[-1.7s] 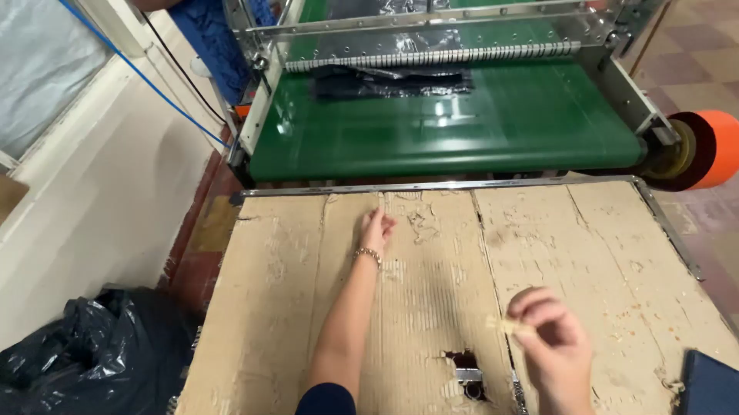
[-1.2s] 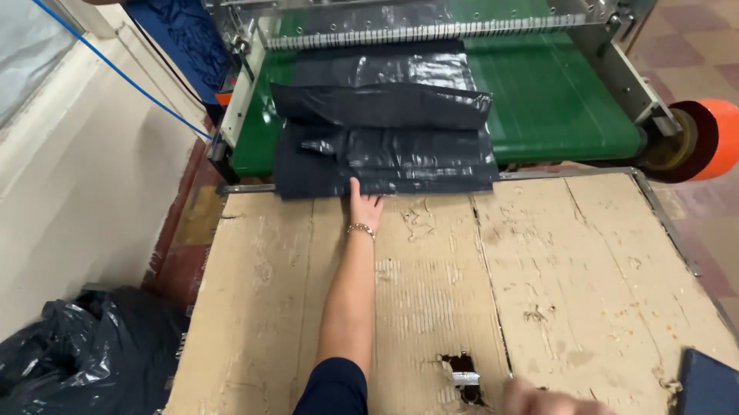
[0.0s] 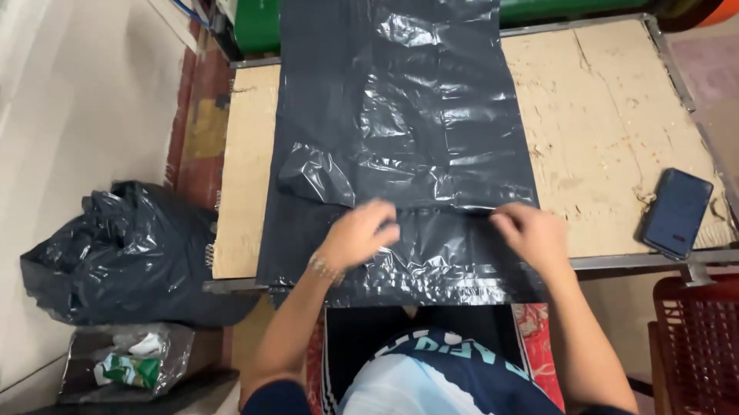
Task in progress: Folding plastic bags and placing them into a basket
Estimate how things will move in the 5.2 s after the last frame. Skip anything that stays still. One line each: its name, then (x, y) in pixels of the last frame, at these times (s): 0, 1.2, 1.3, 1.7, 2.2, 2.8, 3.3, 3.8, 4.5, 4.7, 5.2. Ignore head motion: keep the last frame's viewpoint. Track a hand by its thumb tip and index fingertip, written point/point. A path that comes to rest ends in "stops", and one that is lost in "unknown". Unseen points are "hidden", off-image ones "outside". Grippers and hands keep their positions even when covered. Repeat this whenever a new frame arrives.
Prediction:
black plastic bag: (398, 150) (396, 114) (398, 114) (396, 123) (401, 126) (414, 167) (387, 118) (401, 120) (398, 159) (389, 146) (404, 164)
left hand: (397, 234)/(397, 222) (332, 280)/(332, 275) (340, 277)/(325, 269) (308, 215)/(283, 225) (297, 216)/(293, 236) (203, 185)/(219, 167) (281, 218)/(275, 236) (281, 220)/(279, 225) (411, 142)/(403, 114) (412, 137)/(406, 109) (356, 133)/(351, 107)
right hand: (504, 215)/(504, 208) (512, 266)/(513, 259) (512, 260)/(513, 259) (500, 198)/(533, 195) (513, 204)/(511, 205) (656, 92)/(637, 86) (525, 182)/(534, 196) (540, 207)/(552, 210) (477, 100)/(486, 80) (475, 73)/(498, 53) (494, 82)/(501, 71)

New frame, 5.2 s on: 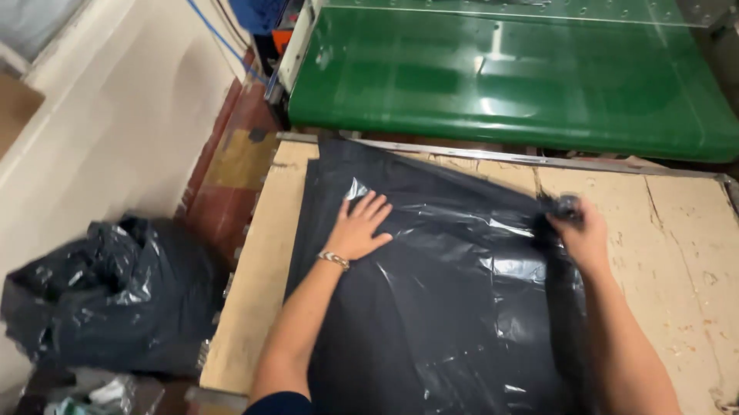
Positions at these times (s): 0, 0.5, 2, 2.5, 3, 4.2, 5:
black plastic bag: (439, 294) (436, 323) (449, 320) (438, 313) (445, 323) (441, 316) (487, 330)
left hand: (390, 238)/(390, 208) (301, 263)/(298, 250) (288, 293)/(295, 290) (293, 351)/(304, 357) (428, 357)/(421, 319) (341, 376)/(332, 372) (413, 315)/(401, 325)
right hand: (549, 217)/(558, 207) (584, 271)/(579, 270) (592, 328)/(600, 333) (576, 381)/(563, 372) (416, 348)/(431, 303) (390, 389)/(396, 341) (492, 396)/(488, 385)

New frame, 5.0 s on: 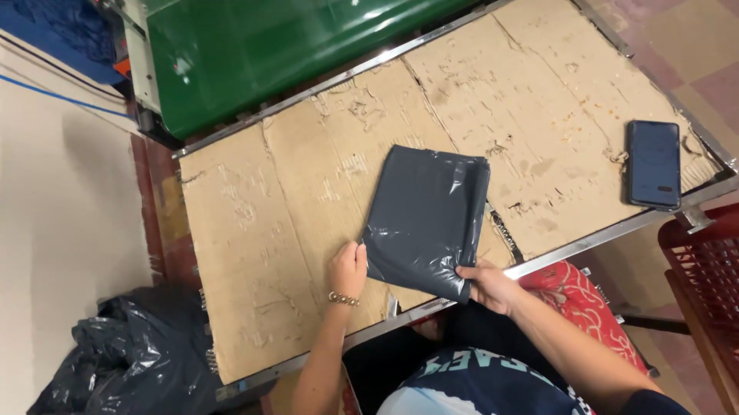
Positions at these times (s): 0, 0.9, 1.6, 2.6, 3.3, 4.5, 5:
black plastic bag: (427, 221) (466, 257) outside outside outside hidden hidden
left hand: (363, 244)/(358, 258) (414, 265)/(408, 257) (417, 239)/(415, 231) (429, 243)/(426, 236) (434, 246)/(434, 243) (351, 210)/(351, 211) (350, 207)/(349, 212)
right hand: (454, 269)/(450, 263) (517, 262)/(515, 230) outside outside (647, 120)/(675, 85) (398, 202)/(395, 182) (399, 203)/(394, 183)

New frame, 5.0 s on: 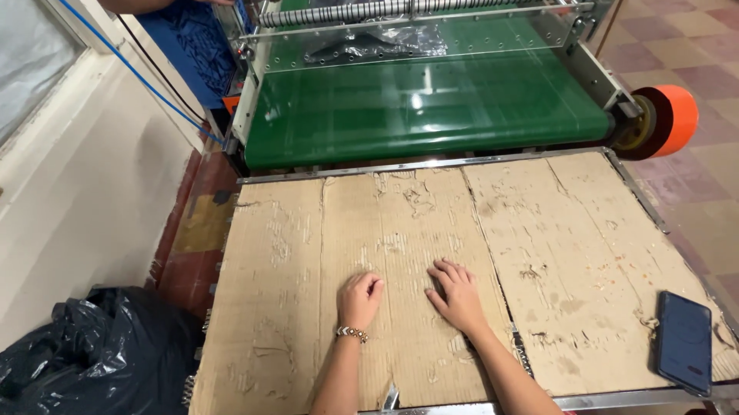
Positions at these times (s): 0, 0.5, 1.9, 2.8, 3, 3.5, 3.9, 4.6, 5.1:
black plastic bag: (375, 43) (375, 43) (375, 43) (381, 254) (387, 284) (388, 307) (381, 301) (381, 290) (388, 268)
left hand: (381, 280)/(379, 283) (379, 278)/(376, 281) (360, 163)/(367, 163) (336, 334)/(359, 342) outside (390, 368)/(387, 372) (416, 403)/(416, 407) (290, 374)/(266, 366) (276, 338)/(274, 350)
right hand: (426, 292)/(427, 271) (426, 291)/(426, 273) (436, 285)/(435, 289) (513, 278)/(513, 271) (514, 330)/(519, 316) (475, 340)/(502, 342) (495, 343)/(506, 343) (498, 331)/(512, 321) (487, 336)/(492, 336)

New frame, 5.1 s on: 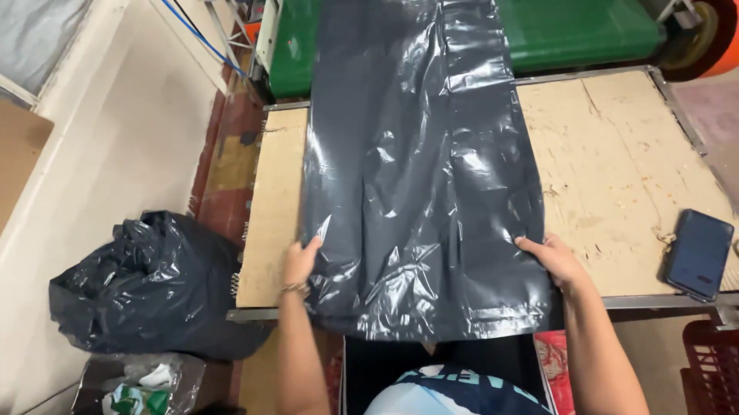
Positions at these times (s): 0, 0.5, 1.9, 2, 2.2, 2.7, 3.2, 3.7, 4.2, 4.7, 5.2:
black plastic bag: (421, 173) (425, 247) (412, 180) (415, 182) (419, 186) (418, 203) (405, 207) (417, 196) (421, 226) (424, 232) (422, 238)
left hand: (317, 239)/(314, 250) (205, 317)/(203, 301) (423, 297)/(419, 271) (389, 290)/(373, 258) (373, 252)/(348, 223) (404, 182)/(398, 157) (393, 154)/(385, 133) (387, 155)/(383, 134) (300, 167)/(290, 159) (326, 155)/(322, 139) (326, 157)/(322, 144)
right hand: (513, 240)/(516, 243) (680, 265)/(670, 247) (422, 308)/(421, 273) (457, 297)/(465, 255) (464, 252)/(483, 215) (415, 185)/(419, 163) (473, 114)/(500, 104) (484, 88)/(493, 78) (506, 147)/(505, 142) (491, 137)/(483, 127) (485, 142)/(486, 125)

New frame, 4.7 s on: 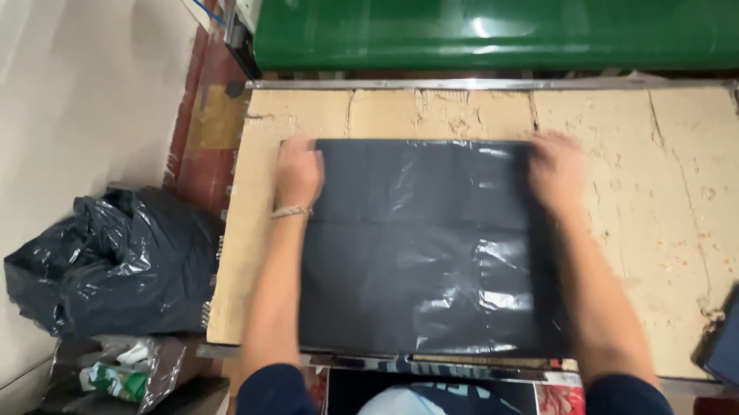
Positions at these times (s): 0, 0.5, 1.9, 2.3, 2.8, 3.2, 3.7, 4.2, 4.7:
black plastic bag: (427, 248) (423, 248) (424, 249) (424, 252) (429, 255) (425, 249) (429, 247) (428, 289) (460, 251)
left hand: (320, 156)/(316, 135) (320, 150)/(317, 134) (298, 294)/(300, 295) (413, 289)/(402, 255) (438, 243)/(435, 209) (408, 231)/(383, 193) (335, 290)/(313, 242) (381, 374)/(369, 366) (371, 239)/(373, 249)
right hand: (524, 154)/(517, 141) (513, 151)/(516, 130) (531, 305)/(540, 287) (414, 278)/(428, 240) (408, 229)/(416, 201) (431, 227)/(451, 191) (483, 223)/(520, 195) (385, 381)/(379, 333) (476, 315)/(470, 302)

